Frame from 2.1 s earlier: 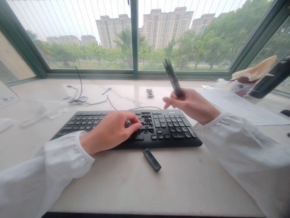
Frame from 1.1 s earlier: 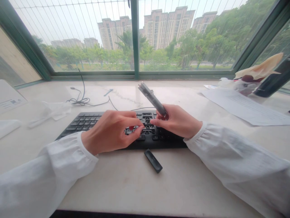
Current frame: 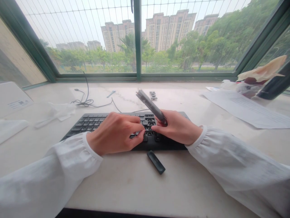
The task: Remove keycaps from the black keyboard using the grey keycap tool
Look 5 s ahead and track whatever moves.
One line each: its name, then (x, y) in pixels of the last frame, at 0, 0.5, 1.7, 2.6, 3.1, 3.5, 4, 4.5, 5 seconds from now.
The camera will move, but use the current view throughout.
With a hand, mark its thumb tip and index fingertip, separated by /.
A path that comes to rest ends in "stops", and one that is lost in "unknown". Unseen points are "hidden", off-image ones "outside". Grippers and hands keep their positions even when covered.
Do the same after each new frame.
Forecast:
grey keycap puller tool: (152, 107) (155, 105) (161, 107) (169, 113) (171, 111) (172, 107) (168, 120) (165, 141) (166, 143)
left hand: (141, 131)/(139, 134) (143, 135)/(142, 137) (150, 121)/(144, 117) (141, 129)/(142, 131) (140, 135)/(142, 135) (141, 134)/(142, 136) (143, 133)/(141, 138) (142, 133)/(141, 137) (142, 133)/(138, 137)
right hand: (155, 127)/(163, 125) (153, 120)/(165, 123) (157, 113)/(151, 108) (157, 122)/(157, 122) (159, 121)/(157, 117) (160, 115)/(160, 117) (160, 125)/(169, 131) (166, 136)/(154, 139) (167, 137)/(156, 138)

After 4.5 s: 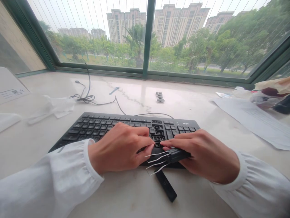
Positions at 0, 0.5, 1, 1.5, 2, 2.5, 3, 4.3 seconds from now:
grey keycap puller tool: (176, 156) (176, 158) (175, 157) (175, 155) (174, 155) (174, 155) (182, 157) (188, 119)
left hand: (150, 145)/(147, 148) (149, 145)/(144, 148) (149, 145)/(147, 148) (149, 146)/(148, 148) (149, 145)/(148, 148) (149, 145)/(146, 149) (149, 147)/(158, 143) (149, 142)/(155, 139)
right hand: (177, 150)/(163, 151) (177, 150)/(164, 150) (177, 151)/(163, 151) (177, 151)/(162, 150) (176, 152)/(162, 150) (177, 150)/(166, 150) (181, 150)/(166, 148) (185, 121)/(179, 119)

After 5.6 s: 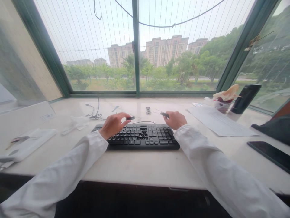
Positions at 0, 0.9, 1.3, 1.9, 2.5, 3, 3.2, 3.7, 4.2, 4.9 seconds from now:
grey keycap puller tool: (165, 115) (165, 115) (164, 116) (165, 116) (165, 116) (164, 114) (161, 115) (150, 121) (150, 118) (155, 113)
black keycap: (130, 118) (147, 113) (147, 114) (148, 108) stops
left hand: (131, 121)/(130, 118) (149, 115)/(148, 114) (149, 116)/(148, 115) (148, 107)/(147, 108) (150, 110)/(148, 110) (151, 103)/(149, 104) (151, 102)/(149, 104) (143, 119)/(143, 120) (140, 119)/(142, 119) (141, 121)/(143, 121)
right hand: (165, 117)/(166, 118) (168, 118)/(167, 118) (166, 119)/(166, 118) (167, 119)/(167, 119) (167, 119)/(167, 119) (166, 117)/(166, 117) (163, 116)/(162, 117) (147, 124)/(148, 120) (150, 121)/(148, 117) (150, 115)/(150, 113)

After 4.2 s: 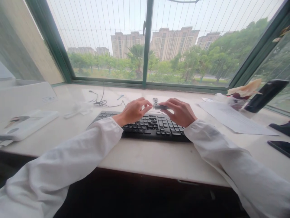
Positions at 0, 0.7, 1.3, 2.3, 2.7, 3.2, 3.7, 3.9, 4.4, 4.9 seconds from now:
grey keycap puller tool: (162, 107) (170, 101) (172, 104) (173, 125) (172, 122) (170, 120) stops
left hand: (151, 107)/(152, 108) (153, 109)/(154, 109) (153, 113)/(155, 112) (146, 134)/(148, 131) (145, 133)/(148, 131) stops
right hand: (162, 110)/(159, 106) (165, 102)/(163, 101) (156, 112)/(156, 110) (159, 136)/(156, 132) (159, 136)/(157, 130) (159, 135)/(156, 127) (159, 135)/(156, 127) (159, 134)/(157, 127) (158, 133)/(155, 127) (157, 133)/(155, 128)

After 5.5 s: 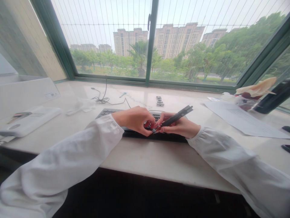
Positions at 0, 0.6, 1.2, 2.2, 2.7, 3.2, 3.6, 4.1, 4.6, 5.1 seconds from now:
grey keycap puller tool: (174, 118) (175, 119) (178, 122) (180, 126) (180, 129) (179, 129) (181, 128) (181, 127) (176, 124) (175, 122)
right hand: (161, 131)/(161, 126) (160, 131)/(159, 128) (160, 135)/(159, 131) (163, 135)/(162, 134) (164, 134)/(162, 134) (164, 135)/(160, 136) (164, 134)/(161, 135) (164, 134)/(161, 134) (160, 133)/(159, 132) (158, 132)/(158, 130)

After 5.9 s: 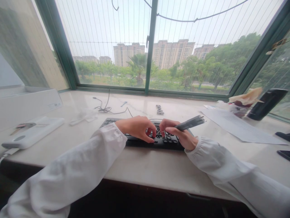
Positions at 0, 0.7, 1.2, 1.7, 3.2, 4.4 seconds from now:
grey keycap puller tool: (187, 125) (193, 125) (191, 122) (179, 127) (186, 125) (182, 124)
right hand: (166, 129)/(164, 134) (169, 122)/(165, 130) (170, 118)/(167, 123) (160, 127)/(164, 126) (164, 124)/(169, 128) (162, 131)/(160, 130)

